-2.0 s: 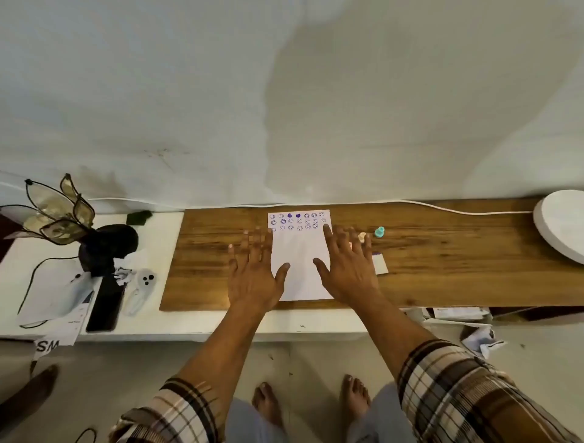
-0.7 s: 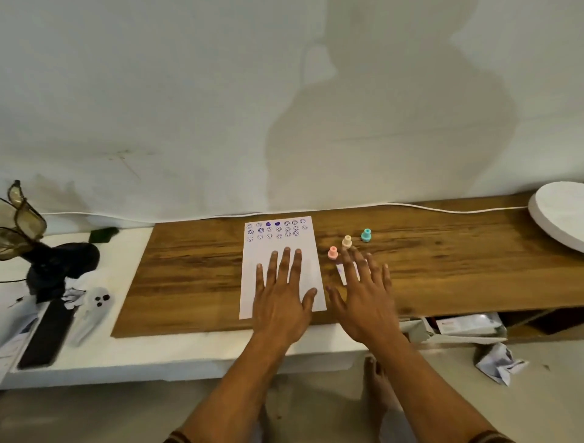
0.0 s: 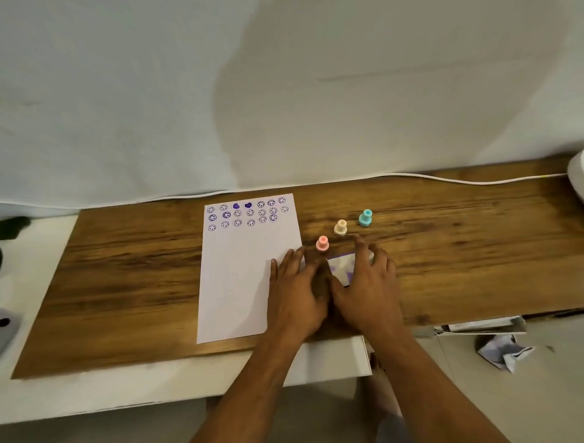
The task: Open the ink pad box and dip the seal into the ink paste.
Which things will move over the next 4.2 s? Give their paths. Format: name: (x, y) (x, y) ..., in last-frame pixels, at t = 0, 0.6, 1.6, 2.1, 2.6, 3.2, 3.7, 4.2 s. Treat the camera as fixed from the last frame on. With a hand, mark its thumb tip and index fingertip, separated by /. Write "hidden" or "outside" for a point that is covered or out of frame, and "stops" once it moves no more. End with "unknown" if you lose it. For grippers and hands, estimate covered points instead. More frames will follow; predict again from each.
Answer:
pink seal stamp: (322, 243) (322, 243) (319, 235) (324, 257) (322, 254) (326, 247) (338, 259) (334, 261)
small pink seal cap: hidden hidden hidden hidden (317, 252) (309, 252) (282, 248) (279, 248)
ink-stained white ink pad lid: (348, 268) (359, 259) (384, 250) (394, 249) stops
left hand: (331, 280)/(321, 251) (333, 280)/(323, 249) (340, 269)/(325, 231) (331, 267)/(329, 241) (320, 259)/(316, 243) (311, 253)/(309, 245) (283, 252)/(277, 240) (281, 252)/(274, 241)
right hand: (329, 271)/(360, 238) (338, 261)/(380, 227) (366, 243)/(383, 218) (331, 249)/(330, 244) (330, 246)/(329, 241) (328, 247)/(328, 234) (338, 259)/(338, 248) (335, 262)/(338, 251)

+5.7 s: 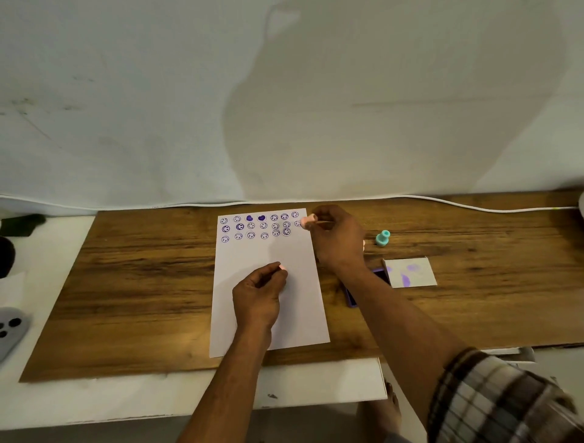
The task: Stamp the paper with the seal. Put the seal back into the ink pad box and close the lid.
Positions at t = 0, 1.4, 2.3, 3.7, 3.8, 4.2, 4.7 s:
pink seal stamp: (308, 221) (295, 229) hidden (330, 271) (330, 271) (328, 276) (345, 255)
small pink seal cap: (282, 267) (281, 267) (281, 267) (317, 270) (317, 271) (318, 276) hidden
left hand: (283, 271)/(279, 264) (281, 269)/(276, 263) (281, 270)/(276, 264) (315, 277)/(314, 262) (314, 278)/(313, 262) (316, 282)/(316, 269) (314, 276)/(309, 259)
right hand: (306, 223)/(309, 213) (302, 223)/(298, 222) (299, 223)/(294, 228) (332, 278)/(336, 261) (331, 279)/(335, 264) (332, 281)/(334, 265) (344, 258)/(354, 246)

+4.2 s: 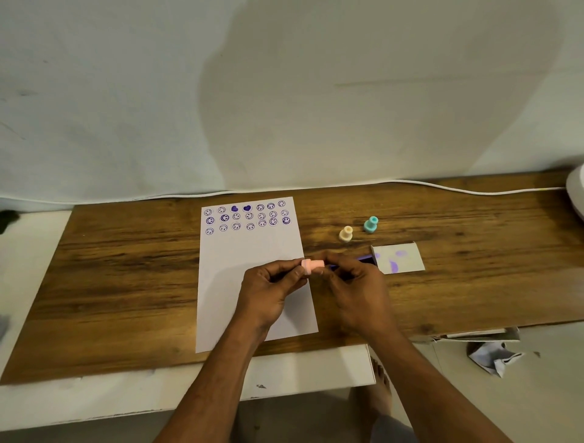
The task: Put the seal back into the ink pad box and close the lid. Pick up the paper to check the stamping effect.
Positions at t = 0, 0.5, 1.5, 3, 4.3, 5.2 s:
pink seal stamp: (314, 266) (331, 244) (328, 249) stops
ink-stained white ink pad lid: (399, 258) (399, 258) (399, 255) (367, 271) (365, 277) (332, 282)
left hand: (302, 272)/(302, 258) (300, 265)/(295, 249) (291, 263)/(288, 247) (342, 293)/(318, 242) (347, 292)/(313, 238) (250, 272)/(223, 248)
right hand: (318, 270)/(319, 254) (331, 246)/(341, 234) (372, 249)/(428, 232) (336, 262)/(388, 245) (367, 292)/(371, 236) (282, 286)/(276, 262)

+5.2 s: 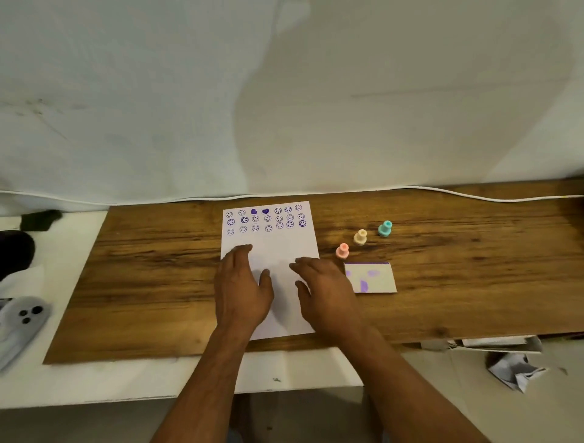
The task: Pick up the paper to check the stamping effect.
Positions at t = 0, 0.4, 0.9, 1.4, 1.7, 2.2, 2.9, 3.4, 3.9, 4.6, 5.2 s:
white paper with purple stamps: (271, 268) (270, 267) (268, 266) (265, 227) (282, 223) (282, 217) (280, 216) (278, 216) (272, 226) (271, 265) (265, 270)
left hand: (268, 271)/(243, 247) (265, 267)/(220, 249) (233, 270)/(233, 267) (229, 247)/(228, 237) (236, 238)/(234, 232) (236, 233)/(231, 226) (234, 232)/(229, 224) (233, 233)/(226, 224) (231, 238)/(225, 230) (238, 272)/(230, 256) (230, 259)/(221, 239)
right hand: (298, 284)/(292, 261) (292, 288)/(293, 268) (293, 286)/(292, 264) (327, 234)/(330, 228) (341, 235)/(341, 233) (340, 231)/(341, 226) (337, 229)/(338, 225) (336, 230)/(337, 224) (326, 237)/(328, 229) (308, 273)/(309, 261) (294, 235)/(309, 200)

